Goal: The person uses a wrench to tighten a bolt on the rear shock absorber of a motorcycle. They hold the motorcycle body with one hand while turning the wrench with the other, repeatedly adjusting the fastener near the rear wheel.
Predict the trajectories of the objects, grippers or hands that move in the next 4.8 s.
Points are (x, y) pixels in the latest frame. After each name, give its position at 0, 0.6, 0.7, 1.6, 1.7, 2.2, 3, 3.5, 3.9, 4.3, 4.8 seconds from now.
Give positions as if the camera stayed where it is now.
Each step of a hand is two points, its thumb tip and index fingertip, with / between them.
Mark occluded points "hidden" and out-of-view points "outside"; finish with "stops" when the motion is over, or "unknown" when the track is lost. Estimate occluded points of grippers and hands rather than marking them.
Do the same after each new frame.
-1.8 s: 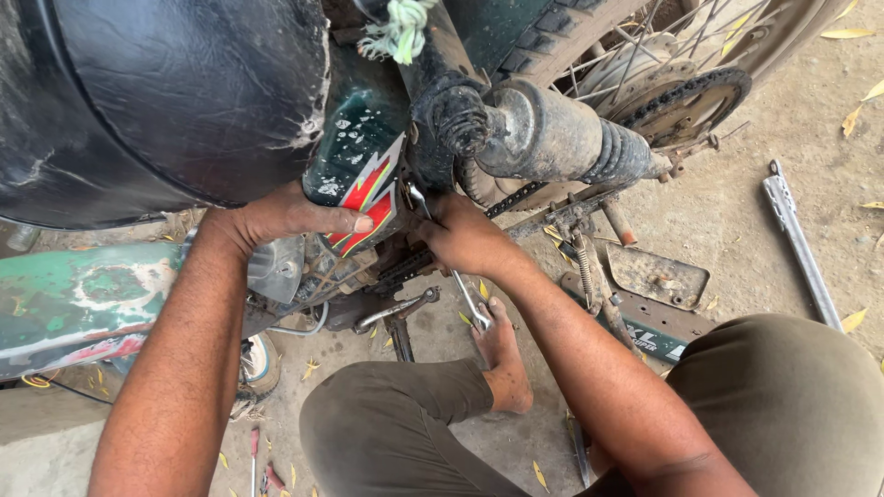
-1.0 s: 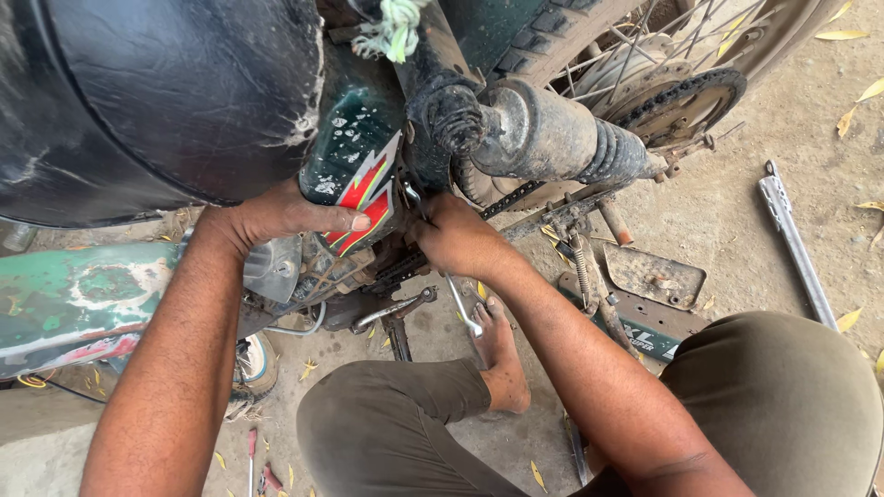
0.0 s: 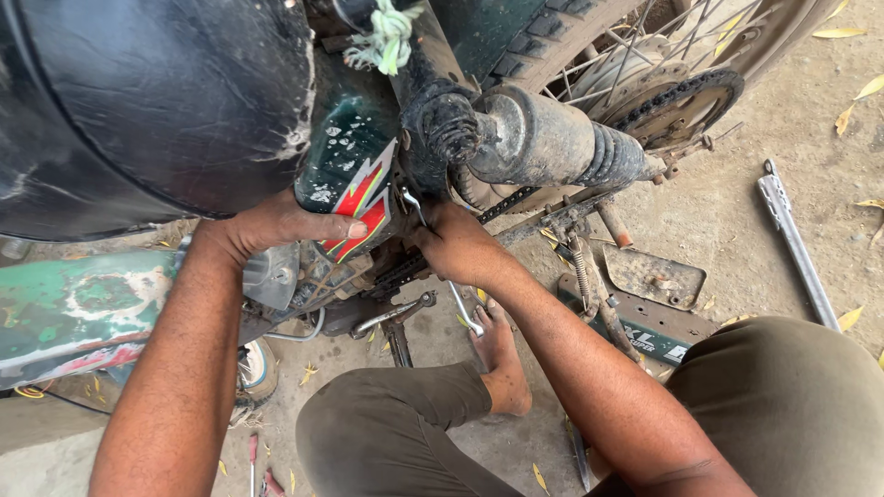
silver offset ring wrench: (443, 266) (428, 255) (441, 261) (445, 260) (444, 263) (415, 243) (444, 268) (444, 261) (420, 230) (438, 266) (436, 265)
left hand: (356, 234)/(357, 174) (358, 231)/(365, 179) (357, 231)/(368, 188) (355, 231)/(369, 179) (355, 231)/(364, 176) (353, 232)/(357, 176) (355, 226)/(357, 167) (362, 223)/(366, 160) (363, 222)/(364, 162) (359, 216)/(368, 183) (358, 225)/(361, 172)
right hand: (417, 230)/(420, 232) (415, 233)/(424, 222) (418, 230)/(427, 228) (414, 220)/(427, 228) (411, 223)/(424, 230) (410, 224)/(423, 214) (399, 222)/(407, 227) (409, 219)/(416, 230) (406, 214)/(421, 201) (405, 222)/(417, 222) (398, 225)/(413, 222)

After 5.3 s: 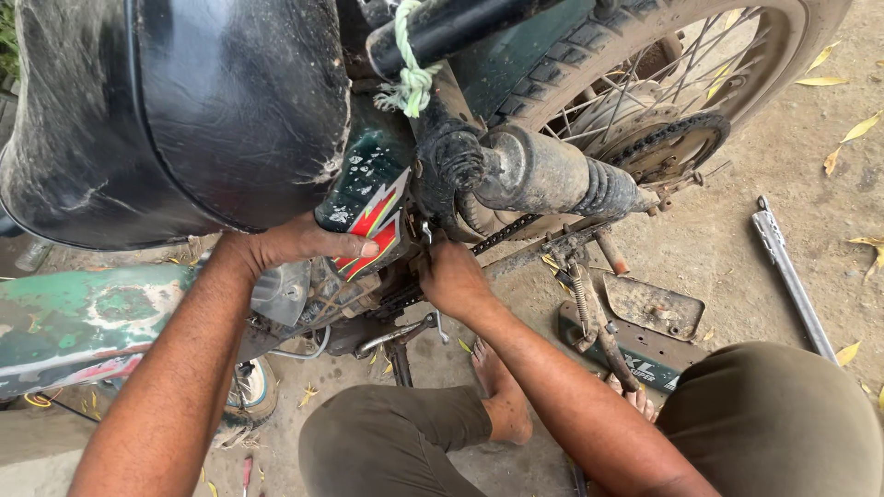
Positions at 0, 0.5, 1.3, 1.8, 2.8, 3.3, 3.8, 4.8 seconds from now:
silver offset ring wrench: (434, 283) (442, 293) (452, 288) (426, 263) (438, 281) (422, 261) (449, 291) (447, 291)

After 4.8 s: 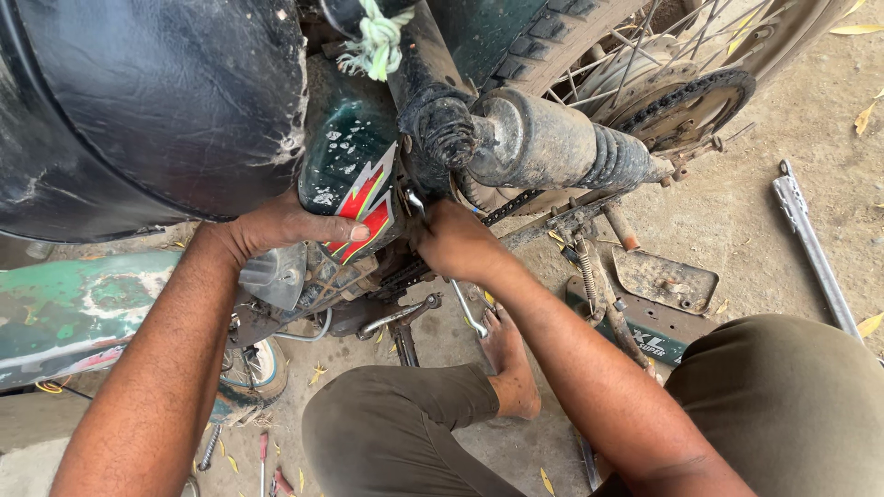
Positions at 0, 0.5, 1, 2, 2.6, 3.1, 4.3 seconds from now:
silver offset ring wrench: (447, 271) (424, 238) (435, 277) (439, 255) (434, 246) (448, 268) (438, 260)

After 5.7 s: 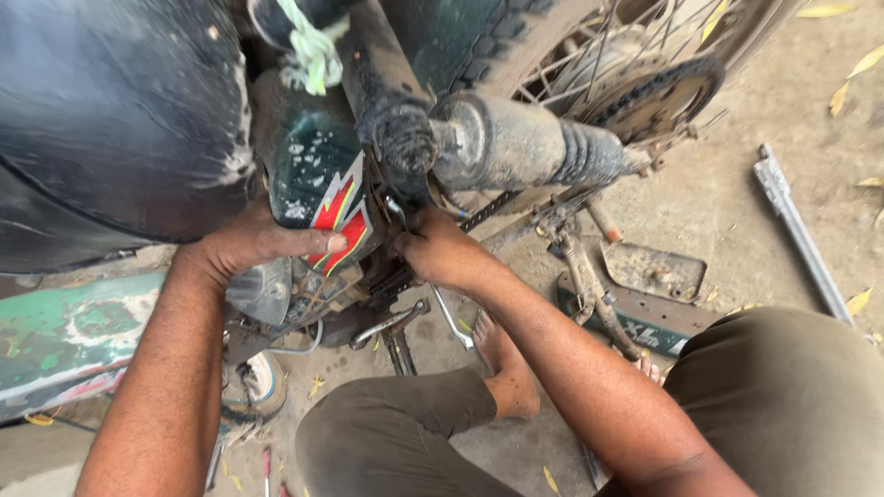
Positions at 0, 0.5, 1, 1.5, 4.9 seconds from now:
silver offset ring wrench: (430, 279) (414, 254) (419, 271) (418, 259) (398, 223)
left hand: (334, 248)/(333, 188) (333, 244)/(336, 191) (332, 249)/(332, 208) (331, 251)/(334, 210) (342, 211)/(325, 163)
right hand: (402, 240)/(410, 250) (397, 236)/(408, 225) (395, 239)/(406, 233) (398, 240)/(414, 243) (390, 230)/(400, 204)

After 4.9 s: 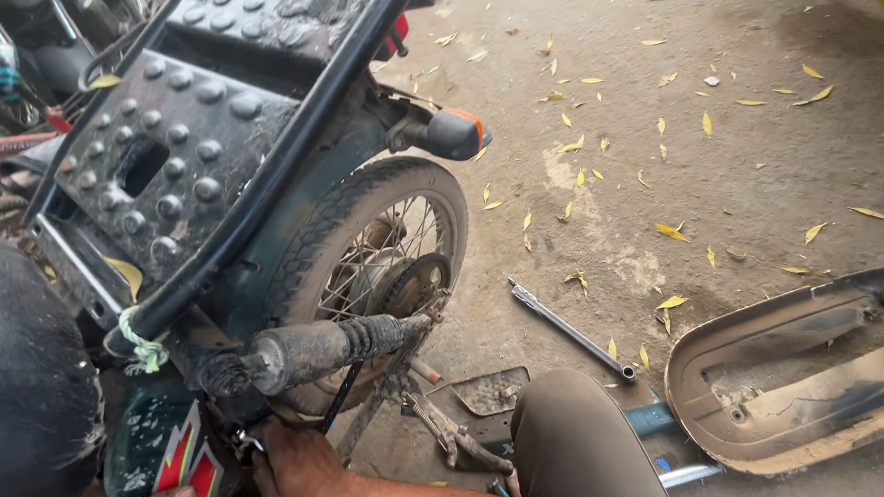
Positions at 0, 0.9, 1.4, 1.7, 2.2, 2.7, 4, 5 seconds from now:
silver offset ring wrench: (262, 456) (283, 486) (215, 462) (221, 457) outside (260, 474) (259, 469) (287, 485)
left hand: (198, 475)/(170, 436) outside/(174, 487) unknown
right hand: (256, 466)/(261, 435) (245, 473)/(243, 442) (235, 491)/(226, 458) (236, 491)/(234, 458) (238, 469)/(242, 452) (248, 458)/(252, 438) (247, 458)/(246, 431) (247, 458)/(241, 431)

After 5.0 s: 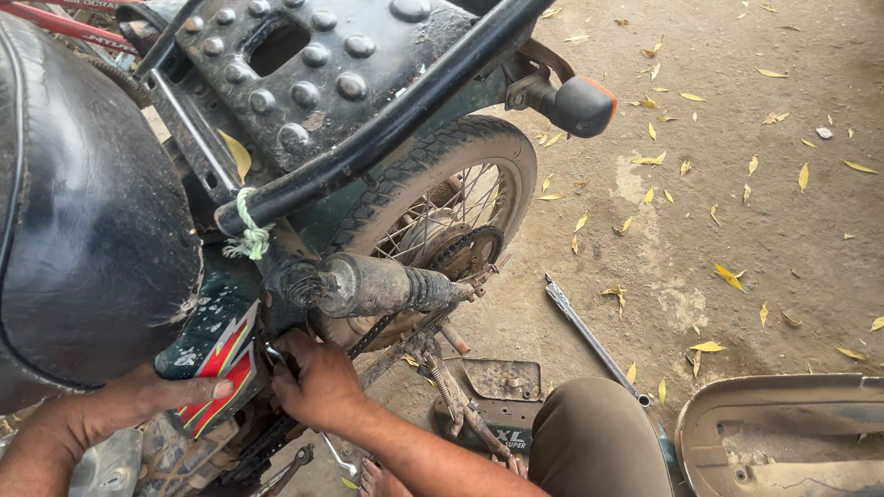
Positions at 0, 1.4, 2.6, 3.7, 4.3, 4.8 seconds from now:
silver offset ring wrench: (309, 410) (296, 377) (304, 419) (306, 408) (307, 418) (312, 373)
left hand: (219, 382)/(207, 364) (221, 387)/(216, 362) (222, 378)/(212, 357) (218, 383)/(206, 356) (216, 382)/(207, 359) (235, 380)/(225, 378)
right hand: (279, 374)/(278, 348) (284, 378)/(288, 352) (284, 370)/(288, 348) (280, 378)/(281, 346) (281, 374)/(286, 347) (289, 367)/(296, 338)

